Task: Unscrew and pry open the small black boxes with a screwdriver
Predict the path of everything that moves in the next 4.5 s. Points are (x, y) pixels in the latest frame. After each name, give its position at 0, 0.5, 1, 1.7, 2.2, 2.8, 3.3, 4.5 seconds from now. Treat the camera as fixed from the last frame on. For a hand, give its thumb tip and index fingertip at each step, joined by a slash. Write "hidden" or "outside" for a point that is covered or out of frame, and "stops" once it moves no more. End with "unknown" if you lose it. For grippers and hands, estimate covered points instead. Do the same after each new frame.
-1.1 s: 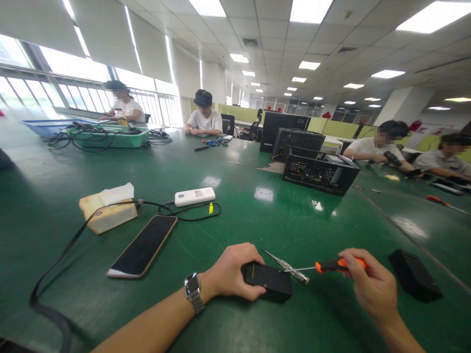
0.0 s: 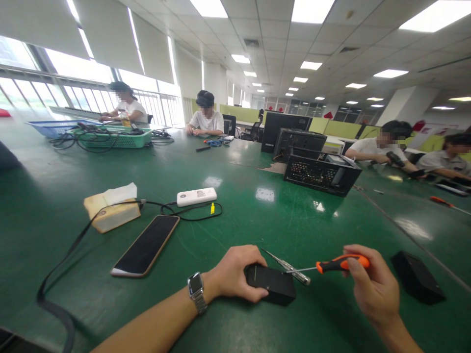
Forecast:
orange and black screwdriver: (325, 267) (303, 246) hidden hidden hidden hidden hidden hidden
left hand: (265, 297)/(267, 272) (265, 302)/(266, 274) (269, 299)/(267, 273) (273, 305)/(280, 276) stops
right hand: (347, 259)/(345, 252) (308, 232)/(306, 230) (319, 249)/(307, 240) (309, 242)/(322, 258) (298, 250)/(314, 266) (299, 254)/(317, 268) (302, 256)/(325, 275) (305, 260)/(339, 282)

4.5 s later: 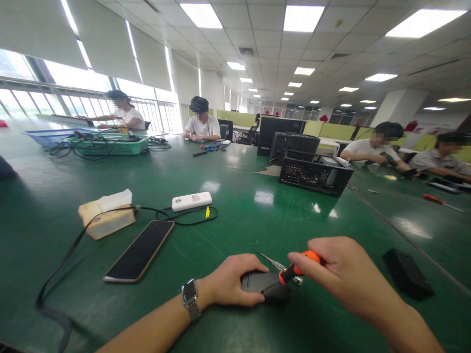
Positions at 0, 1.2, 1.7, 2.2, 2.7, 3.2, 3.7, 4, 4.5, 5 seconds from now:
small black box: (266, 287) (257, 270) (249, 258) (251, 263) (251, 266) (251, 267) (252, 277) (253, 275) (254, 275) (258, 281)
orange and black screwdriver: (288, 275) (281, 255) (270, 266) stops
clear tester screwdriver: (281, 268) (283, 270) (309, 256) (304, 259) (305, 259) (304, 261) (301, 271) (302, 269) (306, 279) (314, 286)
left hand: (263, 304)/(269, 275) (253, 279)/(257, 260) (247, 264)/(248, 249) (247, 269)/(251, 253) (248, 271)/(251, 255) (247, 273)/(250, 257) (247, 286)/(253, 265) (250, 284)/(253, 263) (249, 284)/(253, 264) (254, 292)/(259, 269)
right hand: (291, 258)/(324, 278) (290, 271)/(291, 264) (315, 261)/(313, 258) (316, 263)/(314, 258) (317, 263)/(314, 257) (316, 265)/(311, 260) (315, 274)/(307, 272) (315, 274)/(307, 269) (320, 288)/(309, 281) (325, 289)/(315, 285)

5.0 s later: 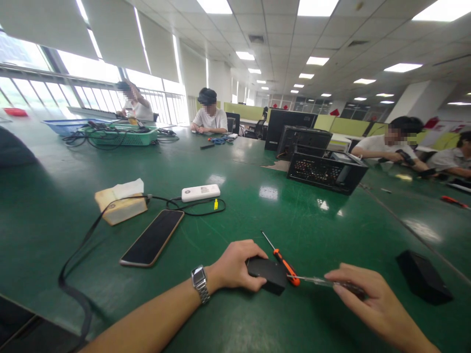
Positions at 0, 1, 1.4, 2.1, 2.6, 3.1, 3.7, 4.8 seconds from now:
small black box: (266, 274) (269, 274) (270, 271) stops
clear tester screwdriver: (324, 282) (325, 280) (325, 274) (321, 274) (313, 271) (303, 272) (304, 280) (301, 281)
left hand: (262, 284)/(267, 262) (263, 282)/(270, 262) (267, 279)/(271, 259) (267, 276)/(271, 257) (266, 275)/(270, 256) (267, 276)/(270, 256) (274, 284)/(275, 252) (182, 225)/(181, 203)
right hand: (336, 286)/(326, 281) (336, 281)/(327, 281) (330, 273)/(331, 279) (328, 272)/(329, 279) (321, 267)/(318, 276) (309, 272)/(309, 285) (297, 280)/(294, 282) (297, 284)/(295, 288)

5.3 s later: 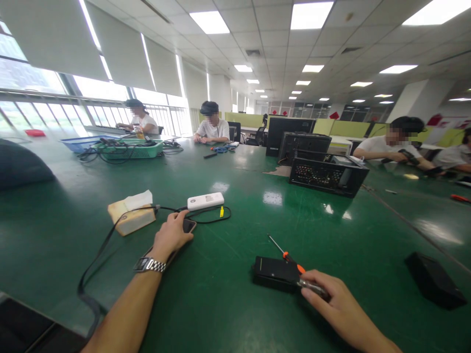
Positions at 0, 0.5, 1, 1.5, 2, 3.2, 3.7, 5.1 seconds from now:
small black box: (277, 274) (277, 274) (276, 274) (276, 273) (276, 273) (273, 273) (274, 273) (277, 287)
clear tester screwdriver: (308, 285) (306, 286) (307, 284) (306, 283) (305, 330) stops
left hand: (189, 234)/(187, 212) (189, 234)/(186, 211) (272, 297)/(274, 249) (268, 286)/(273, 252) (260, 286)/(266, 243) (261, 287)/(266, 242) (260, 286)/(266, 243) (279, 301)/(284, 271)
right hand: (304, 290)/(300, 291) (304, 292)/(300, 286) (304, 286)/(301, 292) (300, 288)/(298, 290) (323, 273)/(318, 272) (277, 334)/(274, 320) (279, 332)/(277, 327) (291, 307)/(292, 298)

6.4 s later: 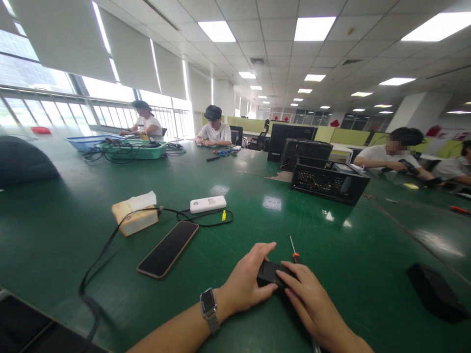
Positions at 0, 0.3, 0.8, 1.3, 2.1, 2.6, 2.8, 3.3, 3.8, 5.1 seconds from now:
small black box: (277, 276) (307, 251) (387, 256) (388, 258) (387, 244) stops
small black box: (437, 292) (437, 292) hidden hidden hidden hidden (277, 277) (273, 274) (273, 274) (278, 286)
orange and black screwdriver: (296, 259) (296, 259) (296, 259) (296, 259) (296, 259) (296, 259) (296, 259) (332, 252) (316, 315) (327, 279)
left hand: (272, 287)/(276, 245) (270, 273)/(265, 235) (270, 277)/(269, 242) (271, 279)/(273, 246) (271, 280)/(274, 249) (278, 293)/(278, 251) (280, 297)/(281, 254) (269, 286)/(275, 257) (269, 286)/(273, 256) (278, 298)/(276, 274)
right hand: (291, 292)/(277, 276) (326, 262)/(318, 247) (379, 256)/(393, 257) (390, 257)/(399, 256) unknown

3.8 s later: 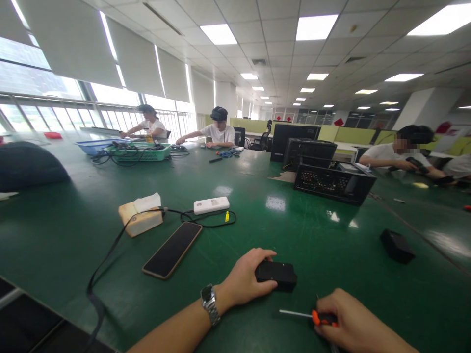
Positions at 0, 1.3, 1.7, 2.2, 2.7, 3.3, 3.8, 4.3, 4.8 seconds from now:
small black box: (277, 276) (282, 289) (282, 289) (281, 287) stops
orange and black screwdriver: (322, 319) (335, 282) (334, 275) (298, 253) (315, 251) (300, 263) (294, 266) (289, 262) (294, 271)
left hand: (274, 288)/(278, 258) (283, 300)/(281, 276) (283, 302)/(281, 276) (283, 306)/(284, 275) (275, 295)/(283, 272) stops
right hand: (322, 326)/(331, 336) (341, 279)/(339, 285) (336, 270)/(340, 280) (298, 244)/(297, 240) (320, 237)/(326, 248) (309, 247)/(310, 255) (296, 253)/(307, 265) (300, 256)/(295, 246) (309, 268)/(298, 261)

